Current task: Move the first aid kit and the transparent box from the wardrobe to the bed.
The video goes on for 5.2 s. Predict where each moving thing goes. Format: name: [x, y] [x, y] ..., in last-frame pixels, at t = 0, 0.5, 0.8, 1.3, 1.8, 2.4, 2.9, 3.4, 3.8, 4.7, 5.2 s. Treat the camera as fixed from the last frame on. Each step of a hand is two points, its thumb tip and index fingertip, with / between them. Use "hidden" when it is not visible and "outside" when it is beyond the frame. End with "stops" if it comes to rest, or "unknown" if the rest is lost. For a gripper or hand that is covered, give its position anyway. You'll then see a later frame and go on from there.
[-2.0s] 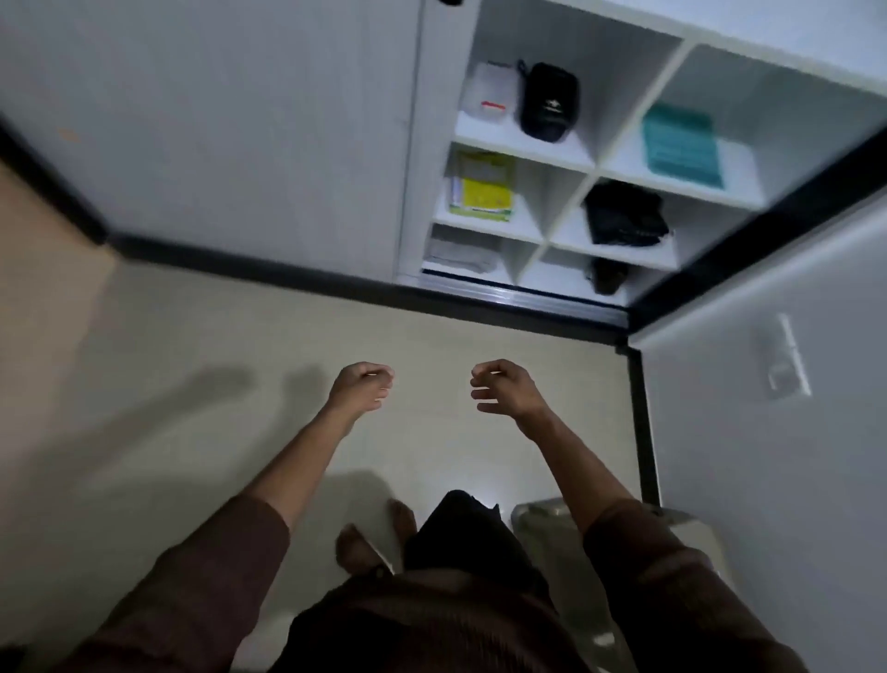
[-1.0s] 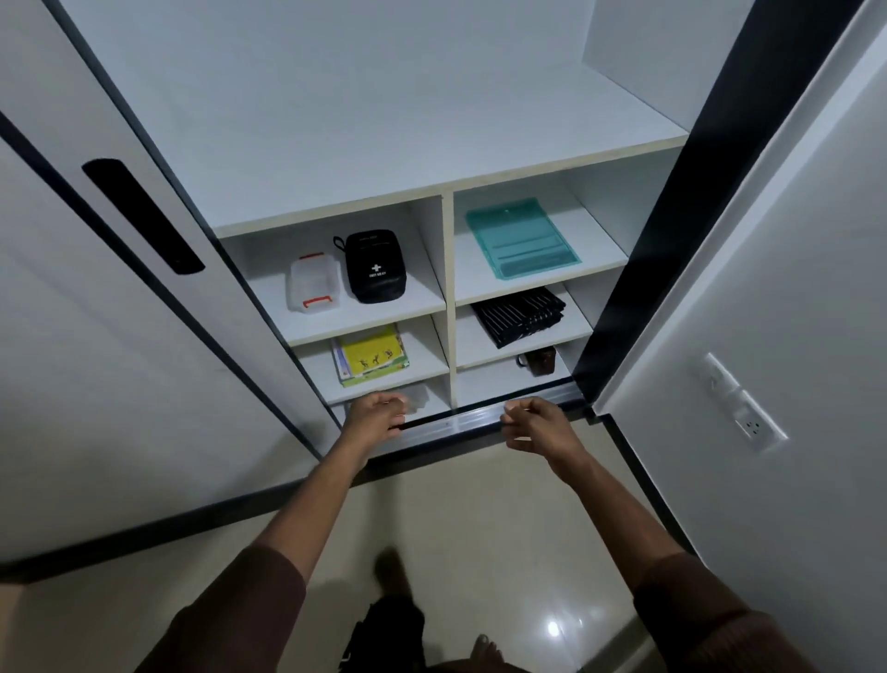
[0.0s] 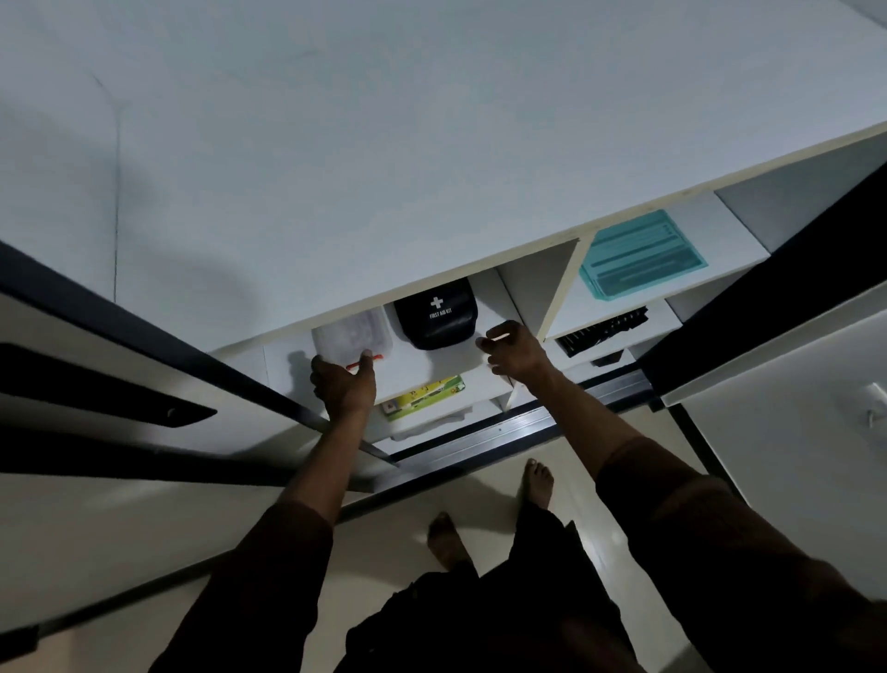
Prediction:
transparent box with red clips: [351, 337] [375, 348] [383, 360] [379, 362] [392, 373] [505, 473] outside outside hidden outside outside
black first aid kit: [437, 312] [439, 324] [436, 325] [431, 326] [466, 344] [585, 523] outside hidden hidden hidden hidden
left hand: [366, 353]/[318, 360] [374, 373]/[347, 364] [396, 397]/[381, 389] [393, 371]/[359, 376] [402, 384]/[393, 389] [495, 497]/[494, 490] outside outside unknown
right hand: [471, 342]/[487, 341] [452, 314]/[481, 298] [448, 317]/[478, 308] [436, 323]/[454, 318] [492, 357]/[489, 357] [607, 546]/[605, 539] outside unknown

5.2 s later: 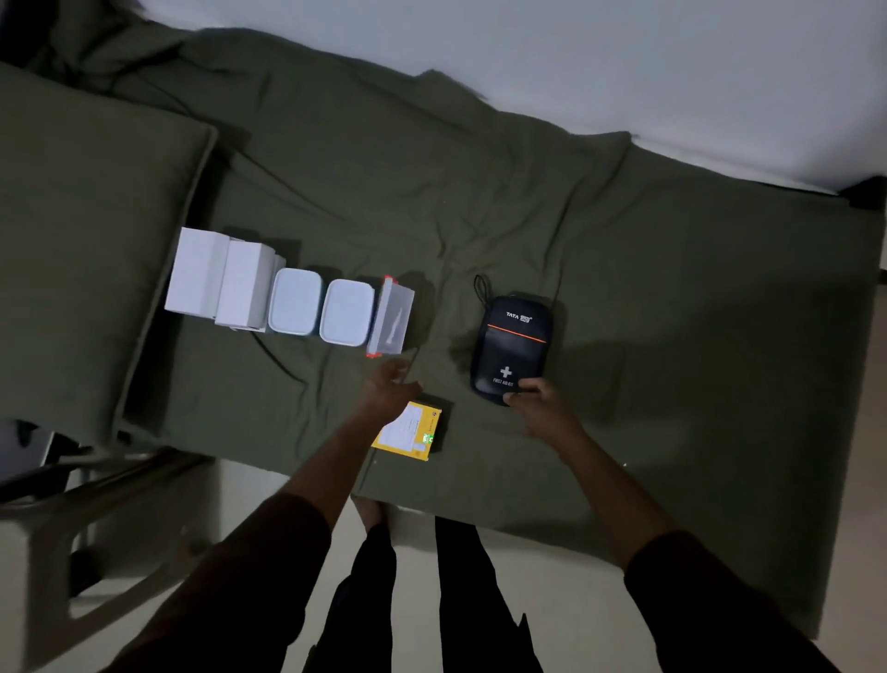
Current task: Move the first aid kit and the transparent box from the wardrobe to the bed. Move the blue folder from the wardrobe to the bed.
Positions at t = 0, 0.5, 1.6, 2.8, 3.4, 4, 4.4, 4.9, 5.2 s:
left hand: [412, 394]/[405, 372] [389, 427]/[378, 417] outside outside outside outside outside outside outside
right hand: [505, 400]/[518, 392] [449, 394]/[457, 383] outside outside outside outside outside outside outside

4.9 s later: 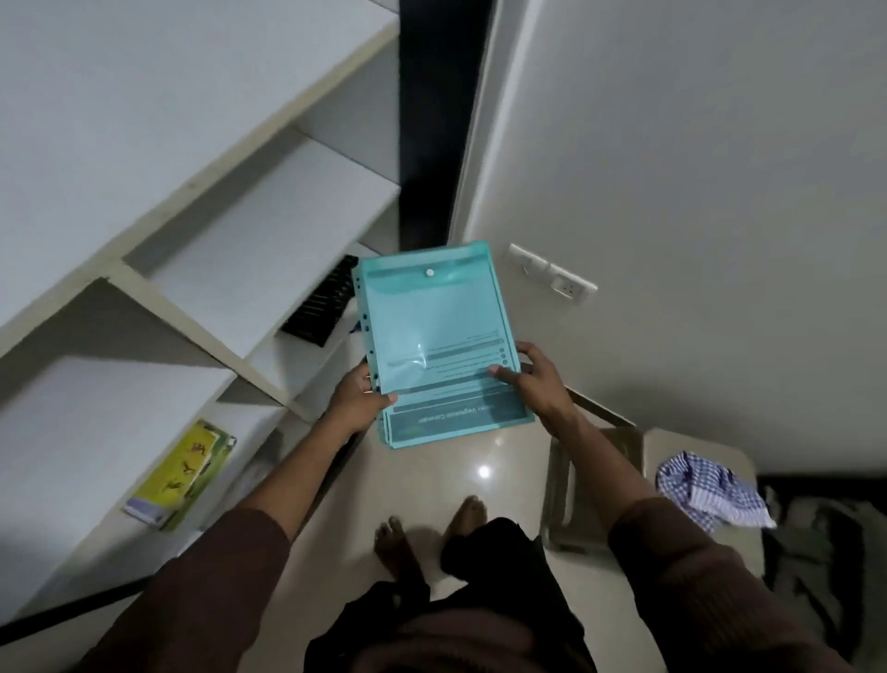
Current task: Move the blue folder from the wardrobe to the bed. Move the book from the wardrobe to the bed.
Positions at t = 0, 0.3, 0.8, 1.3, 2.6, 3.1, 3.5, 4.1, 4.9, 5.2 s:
blue plastic folder: [441, 344] [604, 460] outside outside outside outside outside outside hidden hidden
left hand: [405, 408]/[400, 380] [537, 497]/[542, 466] outside outside outside outside outside outside [667, 604]/[661, 589] [575, 561]/[566, 545]
right hand: [504, 378]/[512, 366] [664, 530]/[679, 514] outside outside outside outside outside outside [796, 599]/[792, 586] [693, 512]/[693, 506]

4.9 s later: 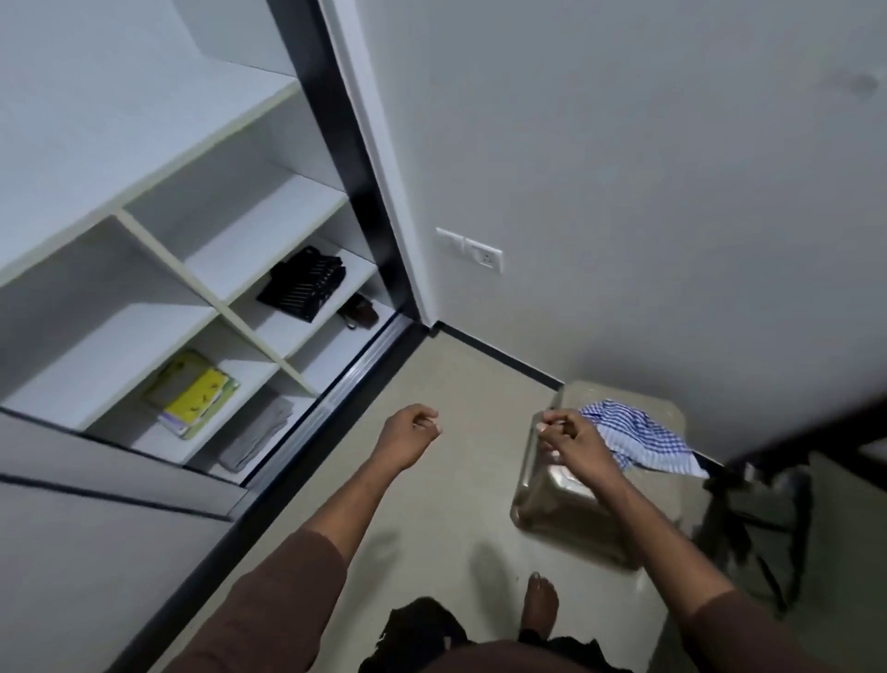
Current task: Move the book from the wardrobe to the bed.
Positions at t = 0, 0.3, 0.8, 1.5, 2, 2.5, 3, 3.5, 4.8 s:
stack of books with yellow cover: [190, 393] [190, 393] [190, 393] [190, 393] [180, 399] [178, 403] [227, 409] [206, 448] outside
left hand: [438, 433]/[438, 424] [373, 399]/[371, 390] [245, 404]/[241, 399] [200, 404]/[194, 409] [230, 430]/[229, 436] [232, 439]/[232, 443] [226, 448]/[239, 466] [216, 473]/[216, 481] outside
right hand: [544, 433]/[545, 424] [479, 373]/[479, 368] [308, 343]/[314, 345] [215, 364]/[213, 366] [201, 396]/[222, 376] [205, 406]/[213, 401] [261, 400]/[258, 400] [236, 407]/[240, 421] outside

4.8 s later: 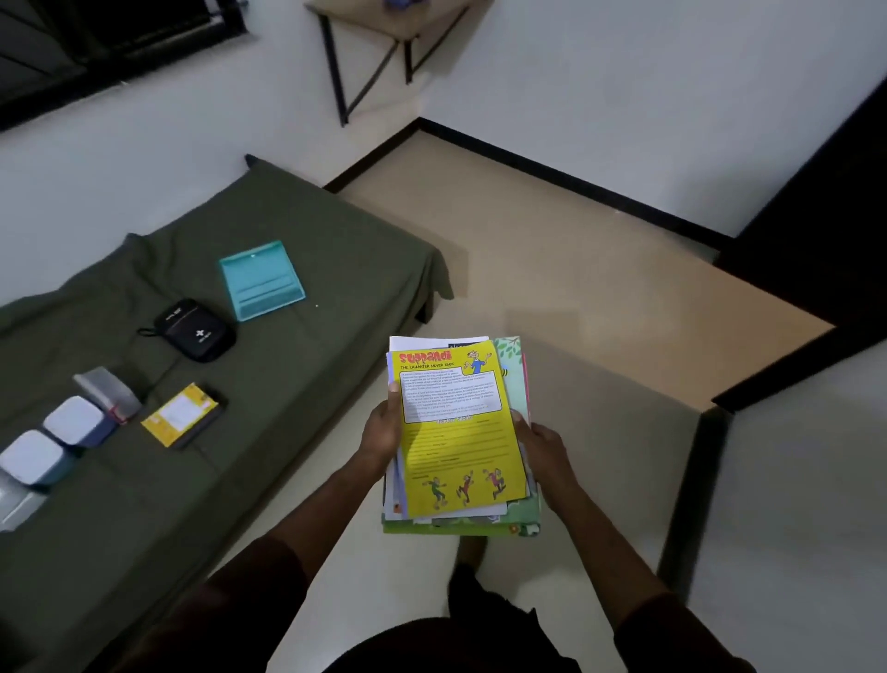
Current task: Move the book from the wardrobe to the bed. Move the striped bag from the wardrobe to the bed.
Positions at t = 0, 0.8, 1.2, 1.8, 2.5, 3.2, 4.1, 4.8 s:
stack of books with yellow cover: [456, 433] [357, 319] [329, 275] [335, 253] [339, 249] stops
left hand: [401, 381]/[429, 398] [323, 289]/[316, 282] [289, 248]/[286, 246] [297, 225]/[287, 231] [309, 213]/[293, 221] [288, 206]/[283, 218] [213, 591]/[212, 608] outside
right hand: [514, 413]/[499, 434] [368, 289]/[382, 289] [332, 241]/[342, 236] [336, 206]/[346, 204] [343, 204]/[358, 205] [300, 189]/[301, 188] [161, 556]/[172, 550] outside

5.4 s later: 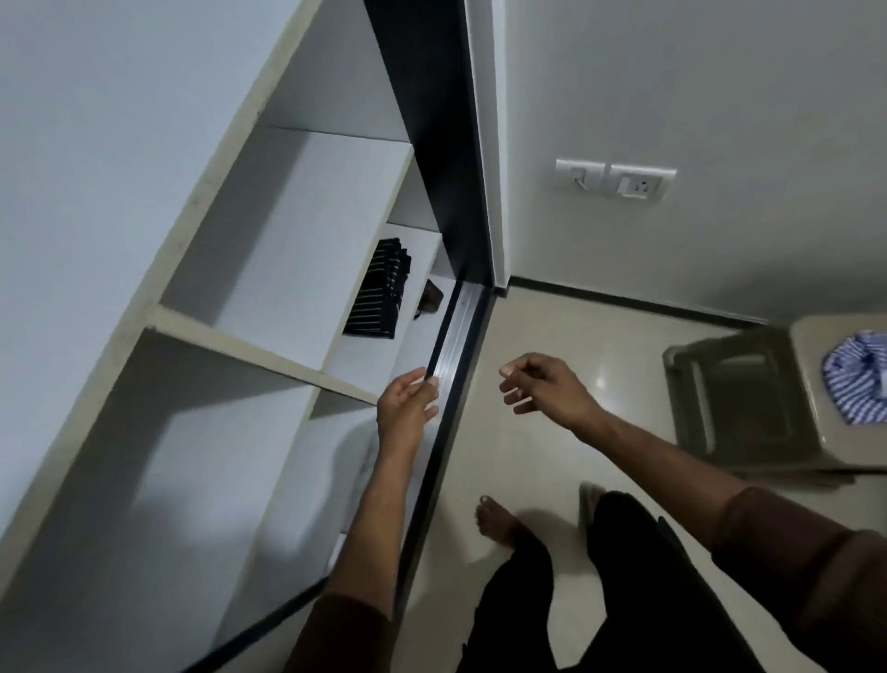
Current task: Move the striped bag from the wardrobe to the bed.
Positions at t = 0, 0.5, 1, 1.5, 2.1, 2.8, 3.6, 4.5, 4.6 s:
black striped bag: [378, 289] [378, 289] [380, 280] [417, 311] [563, 389] outside hidden outside outside
left hand: [438, 385]/[430, 374] [395, 323]/[387, 334] [389, 309]/[382, 334] [443, 351]/[432, 351] [539, 443]/[534, 414] outside unknown
right hand: [506, 370]/[507, 380] [448, 306]/[450, 315] [429, 309]/[434, 321] [448, 296]/[469, 311] [625, 418]/[639, 414] outside unknown

